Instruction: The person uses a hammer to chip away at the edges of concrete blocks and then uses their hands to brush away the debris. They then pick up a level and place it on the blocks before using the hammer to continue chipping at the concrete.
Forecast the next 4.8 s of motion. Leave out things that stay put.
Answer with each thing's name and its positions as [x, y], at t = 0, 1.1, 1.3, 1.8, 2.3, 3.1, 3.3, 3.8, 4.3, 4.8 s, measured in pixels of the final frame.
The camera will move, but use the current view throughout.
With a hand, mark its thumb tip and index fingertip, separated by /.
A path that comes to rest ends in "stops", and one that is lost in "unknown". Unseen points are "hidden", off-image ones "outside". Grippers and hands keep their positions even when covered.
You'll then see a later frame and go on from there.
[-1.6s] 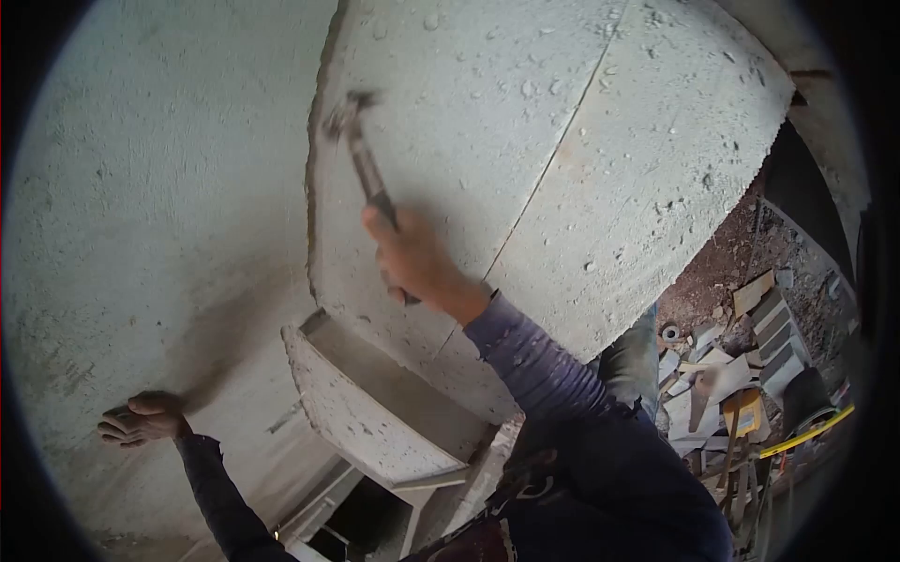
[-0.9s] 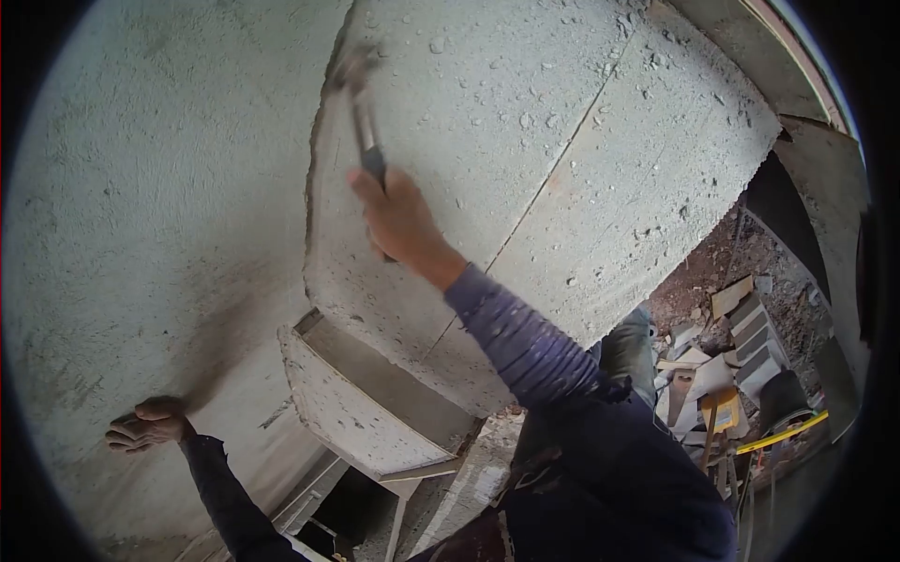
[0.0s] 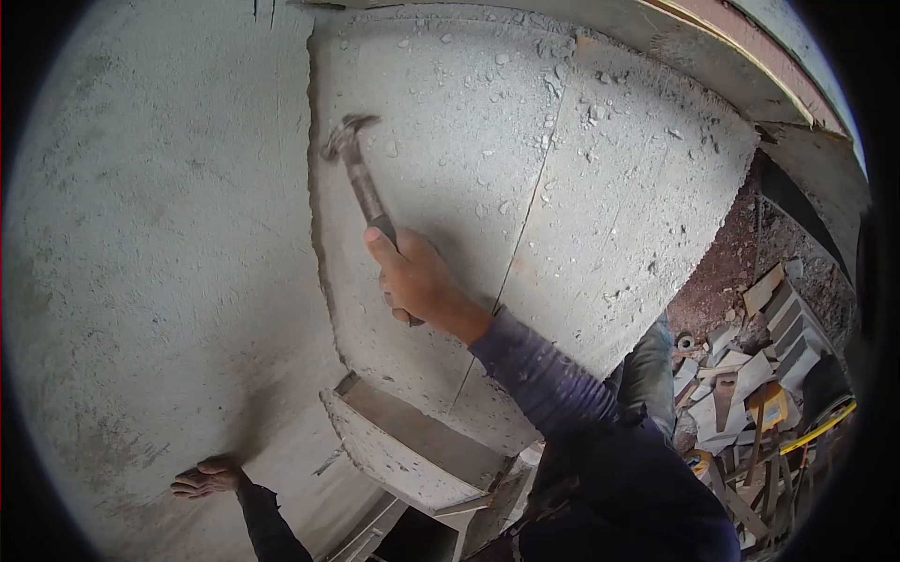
steel claw hammer with black grip: [377, 216] [381, 243] [359, 142] [380, 142] [350, 144] [378, 123] [363, 156] [356, 171] [356, 127] [359, 125]
right hand: [361, 237]/[378, 267] [369, 249]/[385, 274] [352, 170]/[362, 186] [359, 170]/[362, 182] [343, 164]/[360, 180] [343, 165]/[355, 190] [346, 168]/[358, 200] [350, 175]/[361, 208] [340, 147]/[345, 173] [329, 150]/[344, 166]

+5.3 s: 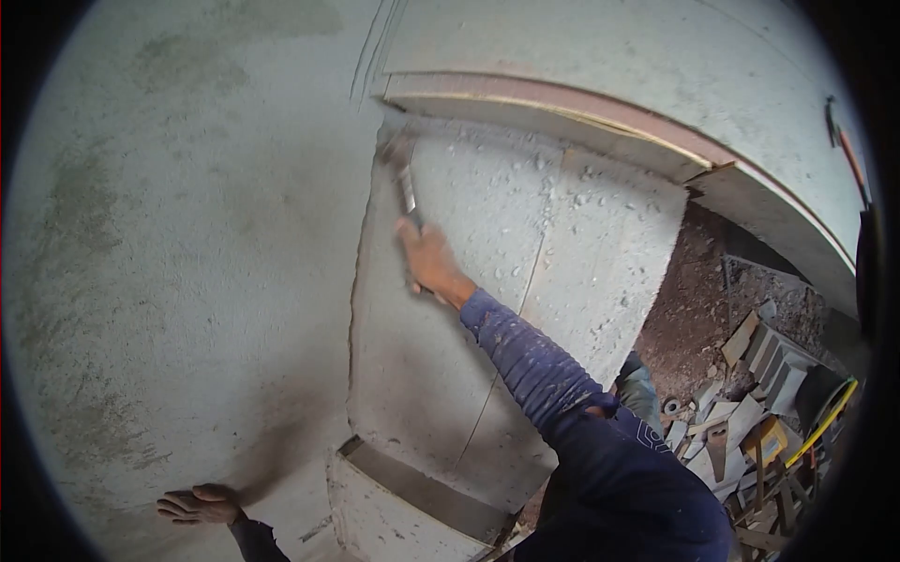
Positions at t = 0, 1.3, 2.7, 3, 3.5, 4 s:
steel claw hammer with black grip: [412, 212] [716, 371] [405, 102] outside outside [458, 6]
left hand: [193, 491]/[162, 496] [612, 405]/[609, 399] unknown
right hand: [398, 224]/[409, 252] [708, 418]/[714, 399] [403, 121]/[415, 120] outside [424, 21]/[446, 26] [434, 39]/[446, 41]

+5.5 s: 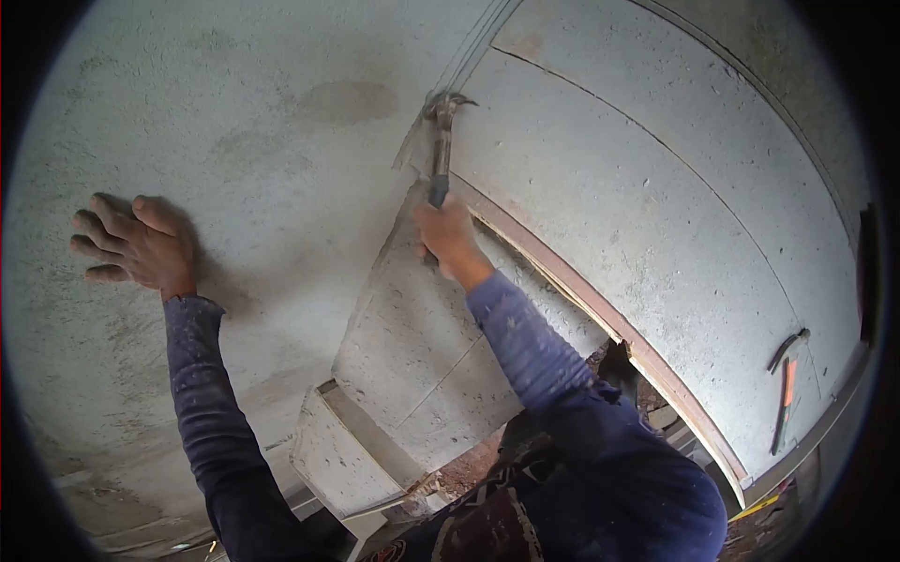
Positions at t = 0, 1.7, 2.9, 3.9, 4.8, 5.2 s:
steel claw hammer with black grip: [439, 178] [421, 217] [414, 222] [408, 231] [456, 247] [562, 247]
left hand: [145, 194]/[91, 192] [146, 199]/[93, 195] [142, 202]/[92, 198] [143, 199]/[93, 191] [139, 202]/[94, 189] [133, 208]/[94, 199]
right hand: [420, 196]/[427, 191] [405, 241]/[413, 240] [397, 250]/[408, 240] [425, 240]/[437, 237] [439, 281]/[446, 275] [556, 297]/[570, 287]

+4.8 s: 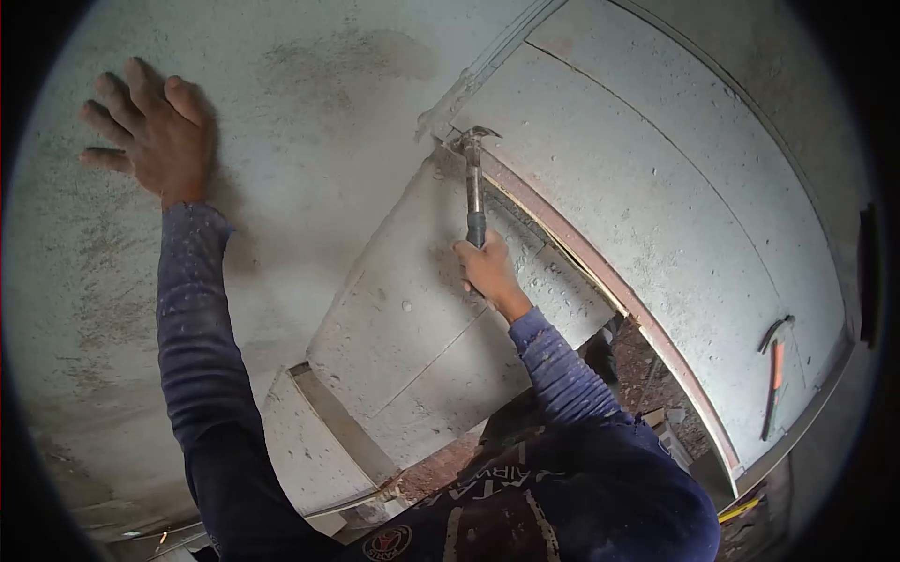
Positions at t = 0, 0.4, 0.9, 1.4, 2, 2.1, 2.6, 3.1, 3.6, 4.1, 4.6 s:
steel claw hammer with black grip: [475, 212] [592, 206] [687, 239] [685, 241] [685, 247] stops
left hand: [179, 74]/[135, 49] [163, 87]/[128, 61] [449, 311]/[426, 290] [483, 422]/[459, 410] [483, 421]/[459, 408] [482, 421]/[458, 408] [482, 420]/[459, 407] [483, 419]/[458, 404] [482, 419]/[458, 403] [510, 391]/[467, 380] [512, 389]/[468, 376]
right hand: [456, 244]/[461, 240] [585, 252]/[595, 245] [686, 274]/[699, 254] [681, 270]/[700, 241] [680, 278]/[698, 246] [680, 278]/[698, 246] [680, 280]/[698, 250] stops

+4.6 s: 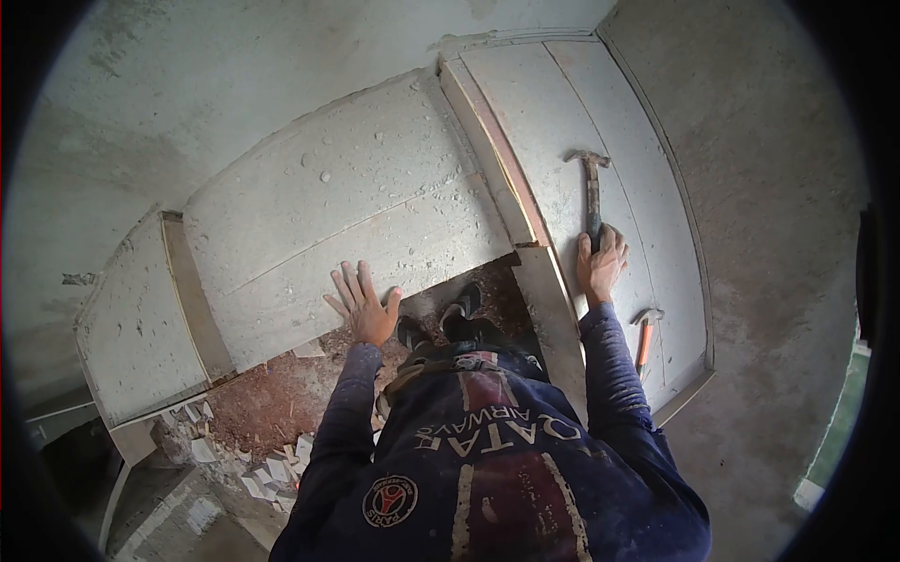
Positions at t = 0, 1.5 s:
left hand: [398, 291]/[360, 263] [364, 250]/[336, 234]

